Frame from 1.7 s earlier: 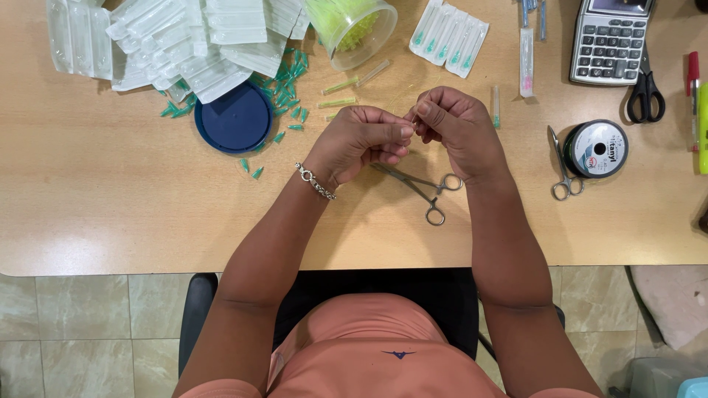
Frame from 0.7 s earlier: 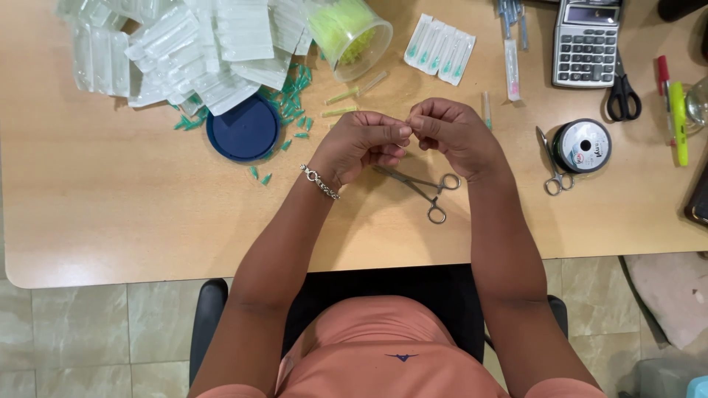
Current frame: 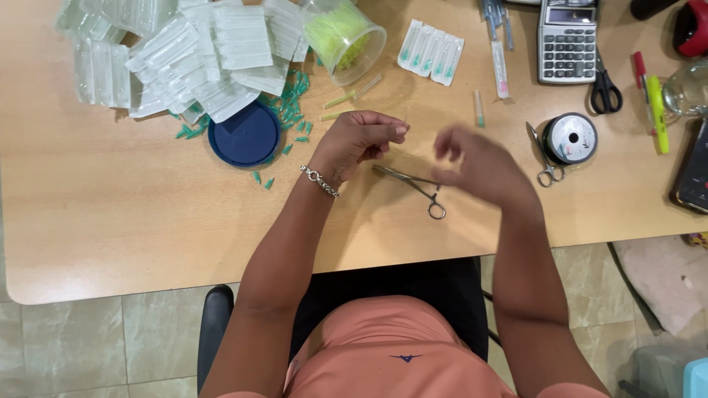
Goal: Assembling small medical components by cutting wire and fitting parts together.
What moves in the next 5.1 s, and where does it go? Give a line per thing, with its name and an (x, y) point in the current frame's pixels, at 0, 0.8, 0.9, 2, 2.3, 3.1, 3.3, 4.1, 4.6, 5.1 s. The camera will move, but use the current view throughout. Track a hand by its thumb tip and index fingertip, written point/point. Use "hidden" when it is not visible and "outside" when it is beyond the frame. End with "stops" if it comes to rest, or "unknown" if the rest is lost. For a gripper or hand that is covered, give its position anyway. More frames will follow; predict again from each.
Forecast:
steel ring-handled forceps: (418, 184) (454, 175) (442, 169) (436, 171) stops
small needle with thin nylon line: (406, 118) (422, 126) (434, 137) stops
left hand: (404, 134)/(402, 126) (420, 138)/(417, 127) (431, 149)/(431, 138) (420, 155)/(427, 140) (420, 155)/(427, 140) (420, 156)/(428, 143) (420, 152)/(427, 143) (427, 152)/(431, 144) (423, 155)/(430, 146) (420, 158)/(427, 148)
right hand: (429, 174)/(438, 151) (434, 216)/(444, 193) (455, 203)/(418, 194) (469, 201)/(422, 210) (476, 202)/(421, 211) (429, 200)/(426, 219) (464, 193)/(427, 213) (486, 200)/(425, 214) (479, 195)/(432, 215) (473, 192)/(431, 215)

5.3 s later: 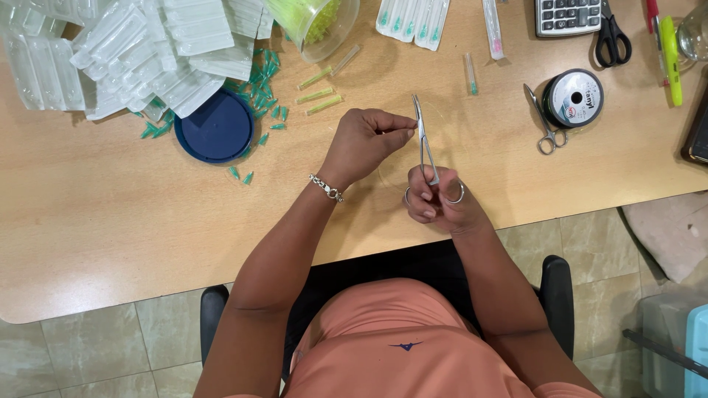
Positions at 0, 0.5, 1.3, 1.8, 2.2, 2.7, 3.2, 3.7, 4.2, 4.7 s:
steel ring-handled forceps: (425, 151) (426, 152) (425, 152) (426, 153) (425, 169) (393, 182) (392, 171) stops
small needle with thin nylon line: (418, 118) (417, 119) (419, 120) (418, 121) (406, 111) (378, 86) (381, 96) (389, 103) (383, 91) (398, 98)
left hand: (408, 136)/(414, 124) (408, 137)/(415, 124) (409, 136)/(416, 122) (408, 138)/(416, 123) (397, 122)/(404, 104) (378, 98)/(376, 90) (381, 109)/(380, 101) (389, 117)/(390, 110) (373, 94)/(374, 84) (389, 124)/(396, 105)
right hand: (458, 172)/(427, 195) (461, 166)/(429, 197) (459, 169)/(430, 198) (459, 167)/(432, 198) (427, 219)/(408, 207) (414, 216)/(412, 169) (385, 85)/(383, 85) (393, 84)/(395, 94) (385, 94)/(392, 103) (393, 86)/(394, 90)

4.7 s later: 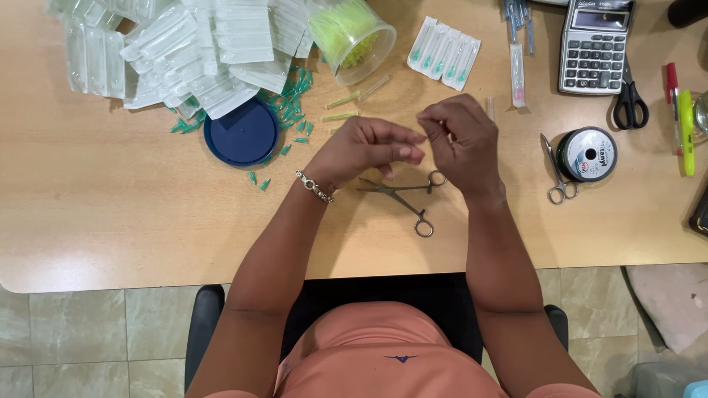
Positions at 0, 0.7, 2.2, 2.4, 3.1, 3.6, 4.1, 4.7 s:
small needle with thin nylon line: (421, 128) (413, 122) (416, 125) (426, 126) (414, 116) (418, 117) (400, 148) (412, 122)
left hand: (409, 151)/(419, 135) (401, 132)/(409, 110) (403, 142)/(417, 131) (410, 149)/(421, 135) (406, 124)/(408, 126) (402, 129)/(408, 122) (401, 159)/(402, 118) (404, 126)/(404, 120)
right hand: (418, 117)/(419, 121) (413, 122)/(416, 128) (421, 117)/(421, 121) (428, 111)/(429, 116) (418, 121)/(416, 125) (426, 120)/(429, 120) (406, 143)/(407, 144) (420, 119)/(421, 118)

